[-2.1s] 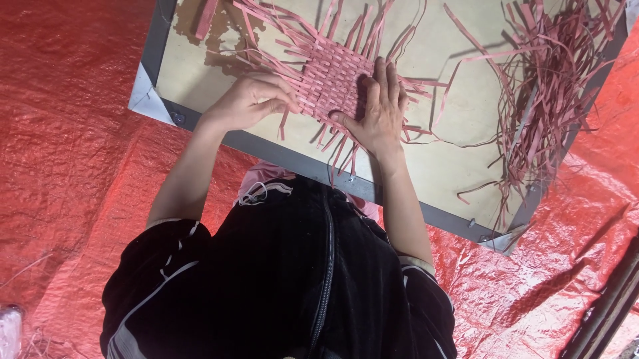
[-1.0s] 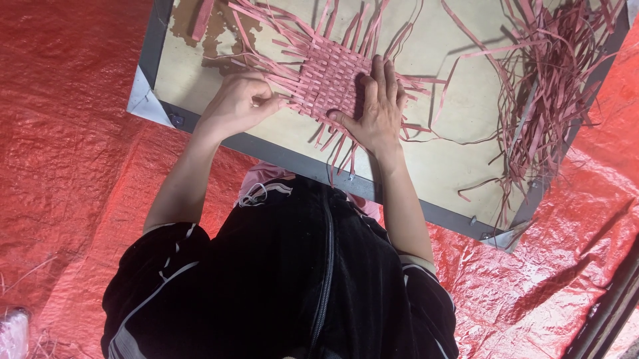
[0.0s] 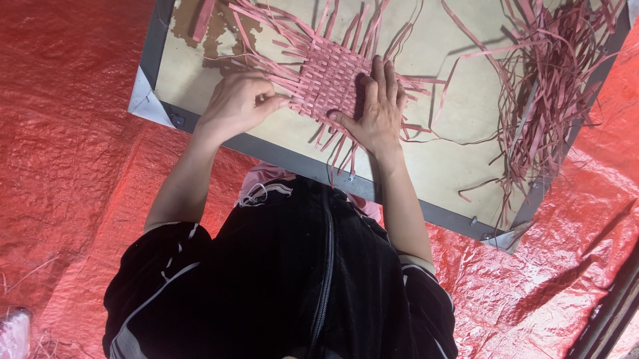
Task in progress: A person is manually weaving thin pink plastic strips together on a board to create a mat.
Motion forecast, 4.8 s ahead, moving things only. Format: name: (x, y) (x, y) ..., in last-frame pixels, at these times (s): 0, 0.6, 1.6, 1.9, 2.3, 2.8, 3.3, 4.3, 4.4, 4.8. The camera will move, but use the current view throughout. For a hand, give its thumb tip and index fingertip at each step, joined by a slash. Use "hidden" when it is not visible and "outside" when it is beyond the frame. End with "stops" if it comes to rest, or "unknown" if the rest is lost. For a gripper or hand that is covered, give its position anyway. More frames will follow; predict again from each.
left hand: (286, 101)/(266, 108) (325, 104)/(320, 114) (311, 90)/(297, 101) (293, 97)/(276, 109) (285, 100)/(254, 105) (265, 84)/(269, 83) (304, 107)/(315, 105) (335, 130)/(334, 113) stops
right hand: (328, 117)/(361, 82) (329, 115)/(361, 79) (329, 116)/(362, 79) (329, 116)/(362, 80) (329, 116)/(361, 81) (341, 108)/(361, 83) (348, 135)/(350, 117) (355, 132)/(359, 123) stops

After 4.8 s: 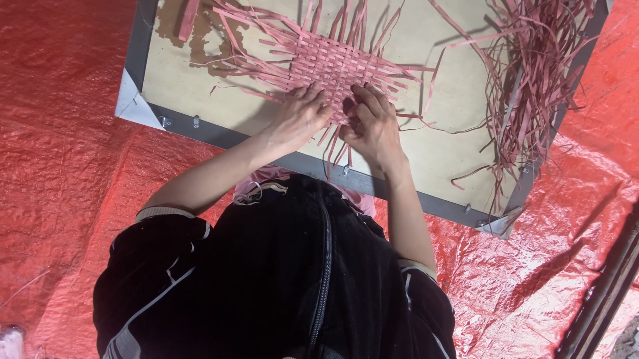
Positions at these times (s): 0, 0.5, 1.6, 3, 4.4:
left hand: (326, 123)/(329, 109) (326, 125)/(327, 115) (328, 123)/(327, 96) (294, 98)/(322, 89) (313, 115)/(314, 91)
right hand: (347, 127)/(351, 117) (347, 126)/(352, 117) (343, 32)/(346, 31) (353, 21)/(351, 21) (332, 27)/(329, 29)

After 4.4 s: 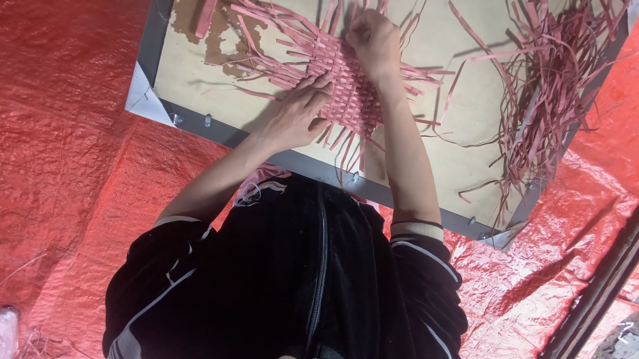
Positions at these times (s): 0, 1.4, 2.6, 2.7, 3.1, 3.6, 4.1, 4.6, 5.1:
pink woven mat: (342, 83) (339, 82) (341, 84) (338, 82) (336, 79) (334, 78) (335, 80) (331, 72) (342, 81)
left hand: (330, 121)/(333, 97) (322, 114)/(319, 111) (311, 116)/(316, 98) (313, 112)/(316, 97) (313, 113)/(315, 89) (294, 99)/(311, 85) (296, 71)/(317, 45) (302, 64)/(312, 39) (303, 59)/(318, 33)
right hand: (356, 33)/(353, 35) (345, 43)/(344, 40) (336, 22)/(334, 16) (337, 19)/(332, 20) (341, 8)/(334, 9) outside (329, 10)/(331, 15) (325, 4)/(329, 12) (376, 20)/(370, 8)

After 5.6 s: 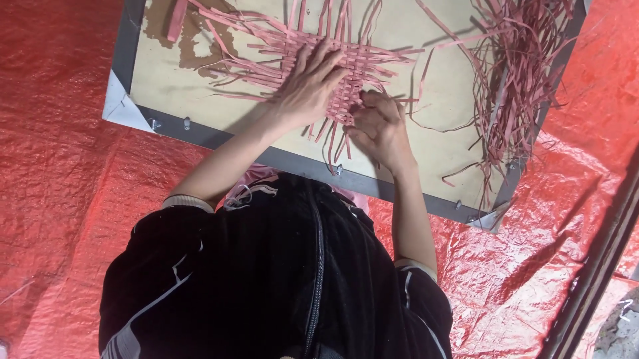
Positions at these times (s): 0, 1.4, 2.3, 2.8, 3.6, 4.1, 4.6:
left hand: (329, 88)/(346, 67) (346, 119)/(347, 64) (348, 121)/(347, 63) (347, 121)/(346, 64) (346, 120)/(357, 73) (347, 121)/(361, 78) (341, 104)/(359, 78)
right hand: (344, 130)/(353, 116) (348, 120)/(357, 118) (335, 138)/(349, 134) (350, 145)/(350, 139) (344, 130)/(347, 132) (338, 164)/(339, 144) (337, 150)/(333, 141)

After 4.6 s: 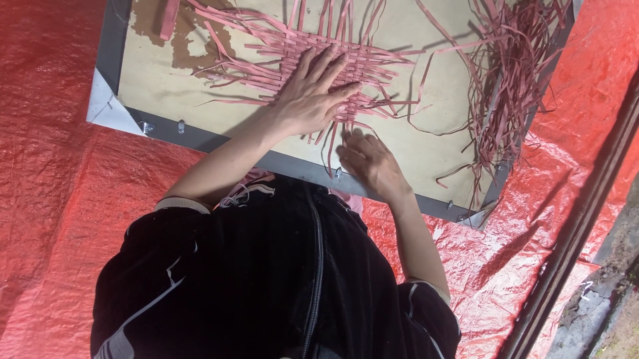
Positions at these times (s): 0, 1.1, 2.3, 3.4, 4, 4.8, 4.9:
left hand: (345, 108)/(363, 82) (347, 105)/(361, 82) (343, 118)/(360, 85) (320, 84)/(345, 77) (339, 101)/(346, 82) (340, 125)/(350, 82) (340, 124)/(349, 82)
right hand: (341, 156)/(338, 147) (349, 141)/(343, 139) (359, 103)/(357, 104) (336, 138)/(337, 133) (340, 149)/(341, 141) (344, 146)/(340, 140) (334, 149)/(334, 140)

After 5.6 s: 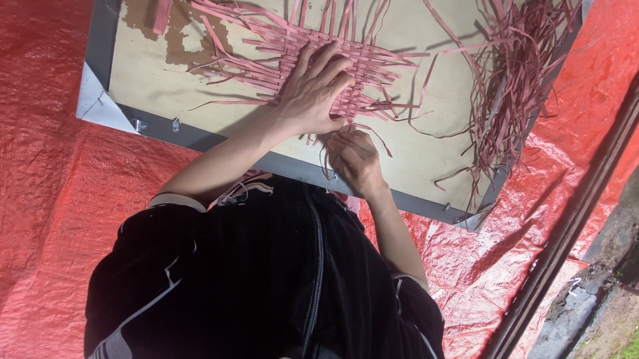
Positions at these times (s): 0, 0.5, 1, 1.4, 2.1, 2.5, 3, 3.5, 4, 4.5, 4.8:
left hand: (345, 125)/(351, 81) (334, 124)/(351, 81) (339, 122)/(350, 79) (343, 124)/(349, 79) (340, 125)/(347, 80) (339, 135)/(347, 79) (330, 122)/(348, 75) (336, 131)/(349, 73) (313, 106)/(349, 73) (321, 106)/(349, 74) (315, 103)/(351, 72)
right hand: (330, 144)/(331, 145) (349, 122)/(345, 121) (356, 103)/(354, 104) (353, 104)/(356, 105) (353, 108)/(365, 107) (350, 124)/(348, 126) (339, 123)/(340, 123) (346, 128)/(344, 125) (342, 131)/(337, 121) stops

